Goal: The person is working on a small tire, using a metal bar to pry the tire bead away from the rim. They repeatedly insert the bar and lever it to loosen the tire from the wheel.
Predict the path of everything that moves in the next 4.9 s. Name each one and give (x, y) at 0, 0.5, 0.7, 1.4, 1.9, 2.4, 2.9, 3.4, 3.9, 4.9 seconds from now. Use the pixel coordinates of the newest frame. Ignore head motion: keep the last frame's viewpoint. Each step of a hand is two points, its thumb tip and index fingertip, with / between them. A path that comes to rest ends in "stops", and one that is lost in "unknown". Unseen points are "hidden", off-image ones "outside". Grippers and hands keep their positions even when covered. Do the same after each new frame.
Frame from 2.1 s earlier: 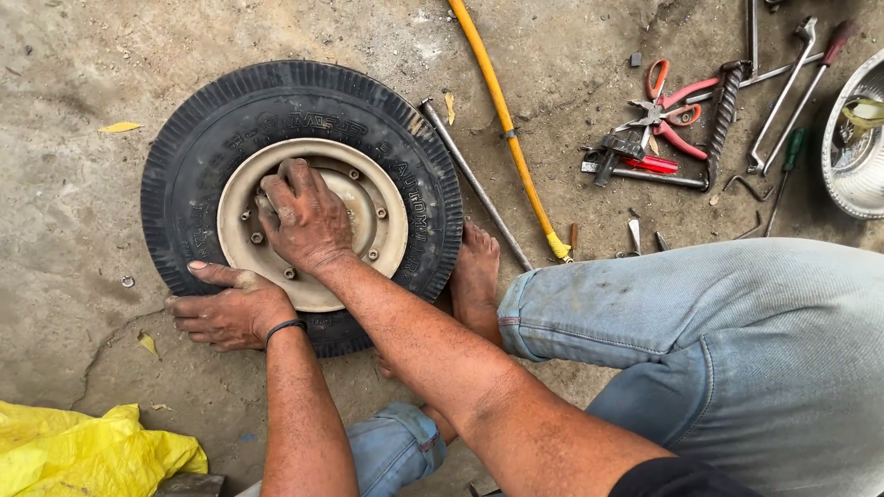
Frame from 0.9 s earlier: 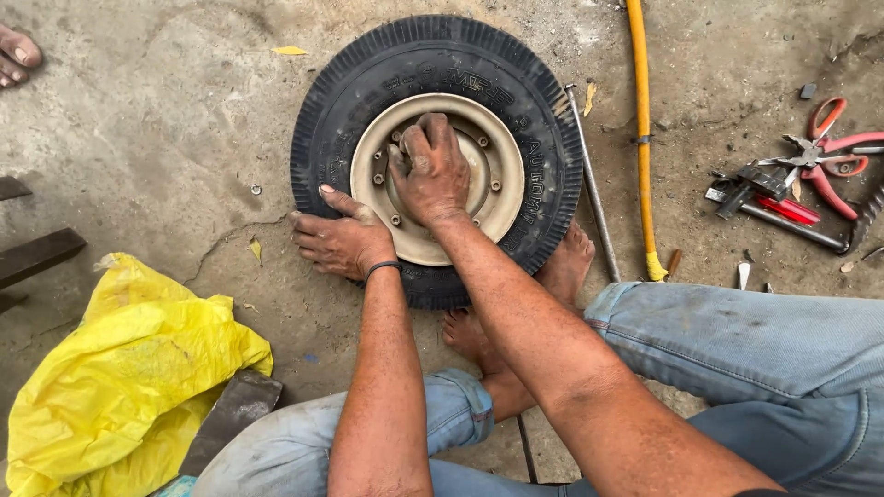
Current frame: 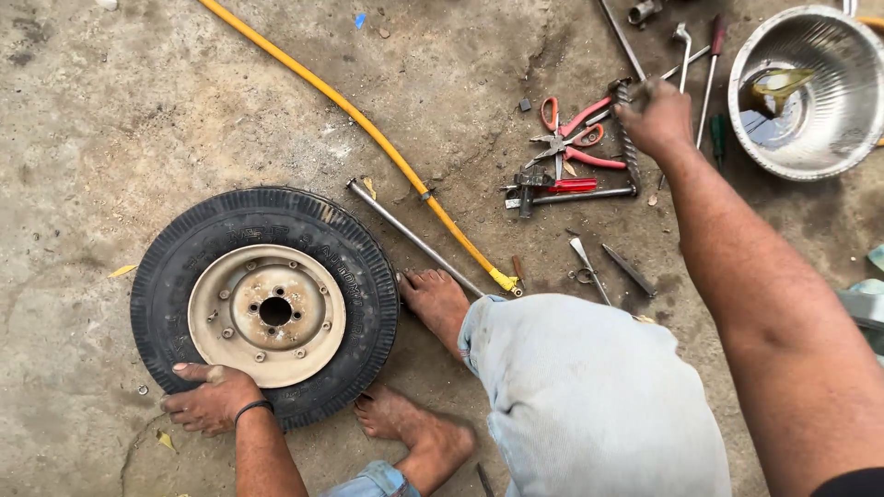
metal T-handle socket wrench: (646, 81) (646, 81) (646, 81) (609, 90) (584, 96) (277, 176) (322, 280) (317, 270) (279, 259) (233, 382)
ribbed steel rebar tool: (628, 138) (616, 131) (599, 178) stops
left hand: (180, 367)/(169, 404) (164, 386)/(161, 421) (162, 387)/(155, 423) (167, 381)/(143, 425) (436, 392)/(406, 385) (501, 403)/(490, 375) (331, 426)/(309, 399) (307, 444)/(292, 415) (285, 319)/(306, 288) (225, 369)/(127, 366)
right hand: (610, 109)/(630, 96) (422, 294)/(406, 266) (419, 312)/(402, 290) (426, 305)/(417, 290) (512, 150)/(513, 138) (245, 413)/(260, 372) (307, 373)/(312, 348) (308, 363)/(317, 343) (326, 273)/(309, 223) (316, 268)/(311, 218)

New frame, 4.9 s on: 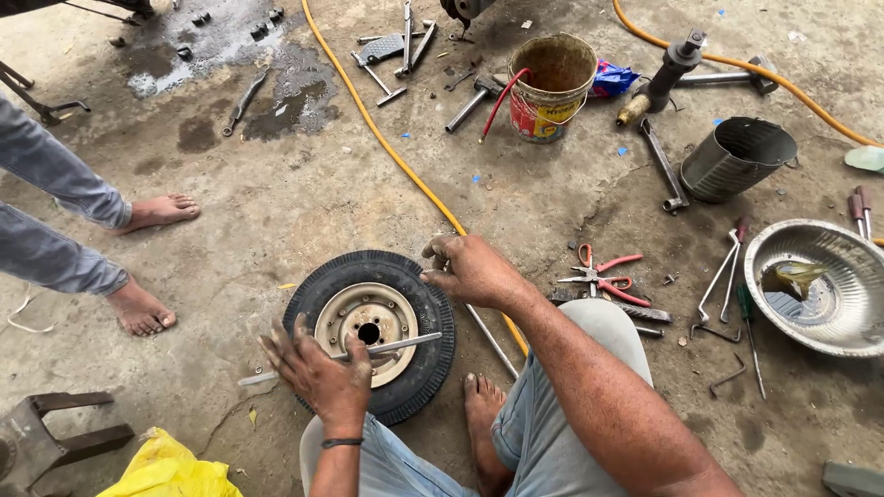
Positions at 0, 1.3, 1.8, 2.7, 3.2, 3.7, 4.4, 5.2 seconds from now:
metal T-handle socket wrench: (343, 358) (366, 342) (360, 332) (378, 319) (381, 359) (368, 364) (383, 355) (386, 304)
left hand: (351, 334)/(311, 309) (392, 354)/(416, 321) (407, 334)/(415, 316) (399, 302)/(384, 273) (378, 285)/(341, 251) (310, 308)/(290, 285) (356, 375)/(353, 365) (353, 376)/(351, 368)
right hand: (426, 280)/(430, 257) (448, 326)/(447, 311) (424, 320)/(422, 295) (404, 431)/(407, 407) (419, 384)/(420, 377) (389, 364)/(348, 341) (370, 383)/(379, 355) (396, 317)/(403, 306)

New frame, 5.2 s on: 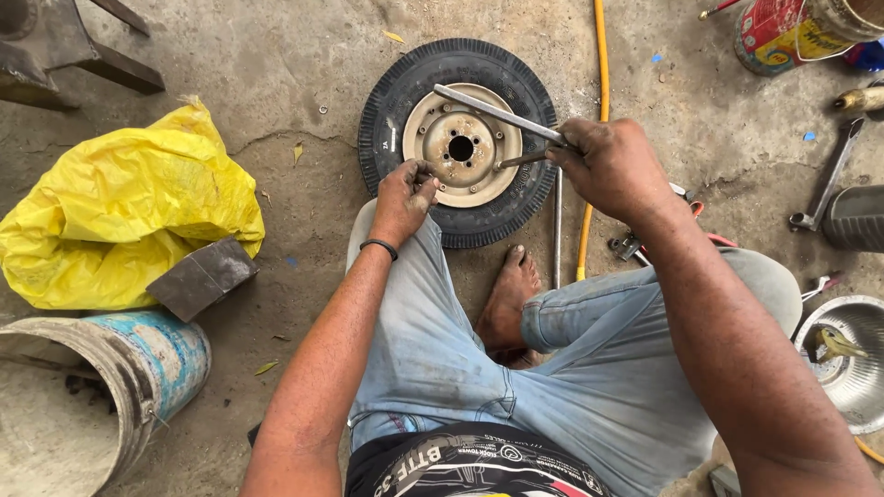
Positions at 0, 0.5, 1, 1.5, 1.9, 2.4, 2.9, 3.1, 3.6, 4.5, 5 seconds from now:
metal T-handle socket wrench: (552, 137) (561, 127) (525, 120) (529, 123) (511, 140) (528, 122) (559, 151) (529, 138) (542, 137) (570, 112) (593, 126)
left hand: (435, 182)/(435, 173) (463, 173)/(460, 161) (551, 124)/(573, 105) (558, 117)/(520, 41) (562, 111)/(582, 63) (581, 134)/(613, 109) (572, 135)/(565, 88) (569, 182)/(579, 154) (569, 167)/(586, 157) (576, 102)/(589, 38) (586, 132)/(589, 95)
right hand: (554, 158)/(568, 151) (543, 143)/(547, 136) (630, 130)/(659, 81) (559, 208)/(579, 202) (539, 227)/(555, 225) (642, 141)/(661, 109) (529, 229)/(536, 222) (614, 179)/(623, 180) (620, 164)/(632, 154) (487, 287)/(482, 276) (600, 133)/(620, 66)

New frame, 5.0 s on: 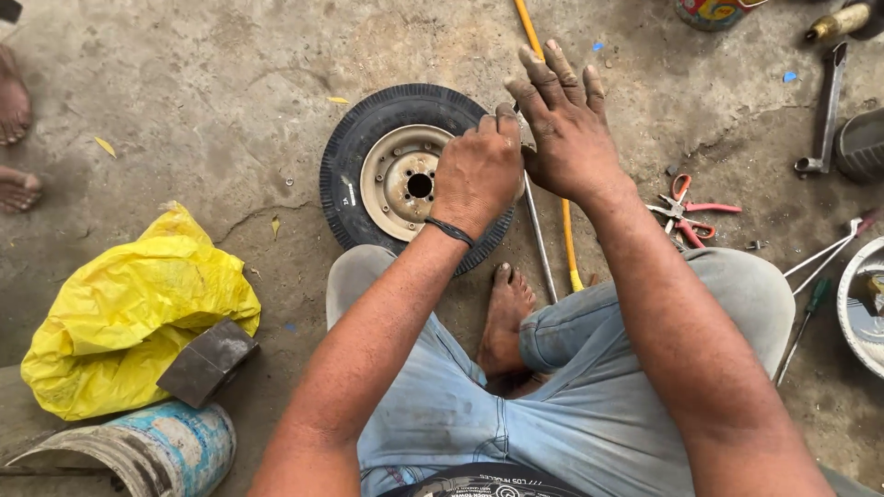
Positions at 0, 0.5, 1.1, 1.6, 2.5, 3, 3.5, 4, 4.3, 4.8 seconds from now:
metal T-handle socket wrench: (515, 138) (489, 153) (510, 135) (489, 132) (474, 109) (480, 121) (484, 107) (494, 128) (463, 127) (466, 121)
left hand: (511, 145)/(503, 110) (541, 126)/(512, 106) (339, 136)/(347, 123) (436, 145)/(431, 131) (516, 127)/(533, 105) (503, 97)/(490, 28) (504, 44)/outside (539, 71)/(549, 6) (517, 143)/(538, 132) (527, 132)/(540, 109)
right hand: (526, 142)/(518, 78) (518, 164)/(547, 169) (500, 144)/(513, 141) (480, 160)/(477, 143) (561, 123)/(577, 93) (522, 206)/(530, 191) (441, 257)/(440, 246) (466, 250)/(481, 246) (577, 127)/(585, 116) (550, 133)/(551, 119)

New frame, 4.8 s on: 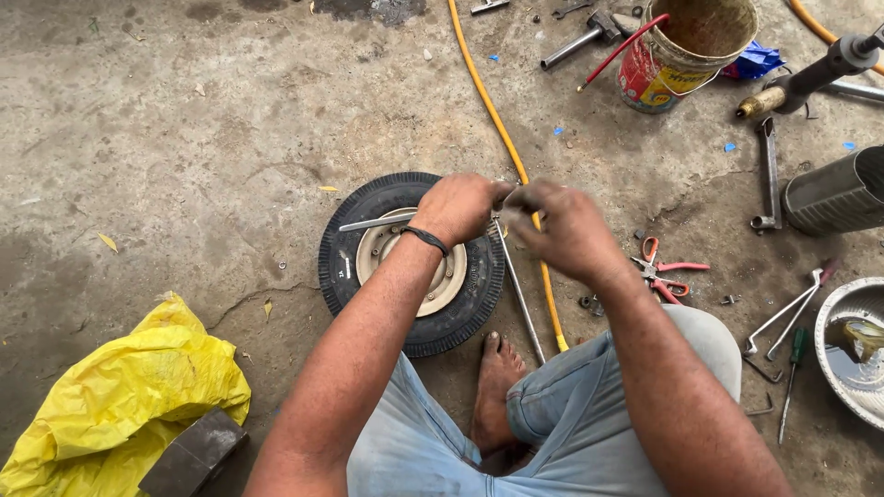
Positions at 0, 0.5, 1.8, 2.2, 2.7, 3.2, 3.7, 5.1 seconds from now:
metal T-handle socket wrench: (439, 211) (451, 211) (454, 168) (421, 179) (431, 177) (418, 190) (423, 203) (417, 191)
left hand: (496, 217)/(505, 196) (453, 159)/(398, 116) (367, 249)/(367, 244) (444, 185)/(453, 175) (450, 136)/(438, 126) (418, 138)/(364, 114) (470, 187)/(470, 170) (426, 124)/(414, 106)
right hand: (513, 221)/(514, 207) (493, 268)/(510, 262) (476, 195)/(492, 204) (472, 204)/(479, 210) (440, 264)/(452, 253) (450, 260)/(474, 257) (494, 207)/(499, 156) (399, 284)/(416, 294)

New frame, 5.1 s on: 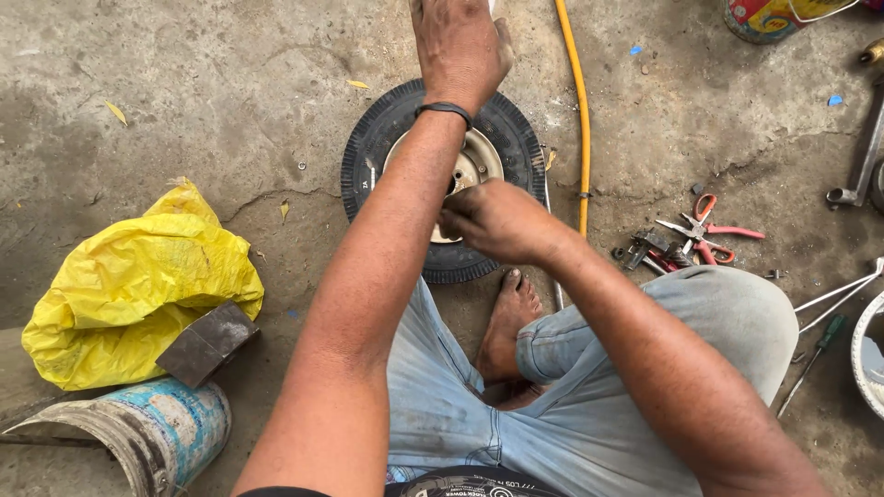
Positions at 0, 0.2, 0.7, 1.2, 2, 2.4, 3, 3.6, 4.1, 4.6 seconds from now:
metal T-handle socket wrench: (472, 97) (493, 99) (483, 98) (455, 100) (471, 72) (479, 69) (426, 123) (436, 87) (416, 60) (422, 97)
left hand: (493, 10)/outside (543, 97)/(561, 76) (500, 44)/outside (542, 33)/outside (480, 22)/outside (459, 15)/outside (441, 151)/(440, 141) (432, 134)/(444, 118) (466, 48)/(454, 41) (397, 15)/(287, 10)
right hand: (438, 206)/(454, 219) (528, 138)/(540, 127) (477, 202)/(485, 185) (517, 179)/(542, 185) (470, 140)/(465, 150) (495, 120)/(493, 149) (461, 148)/(478, 142) (453, 133)/(469, 134) (492, 111)/(505, 76) (477, 162)/(501, 166)

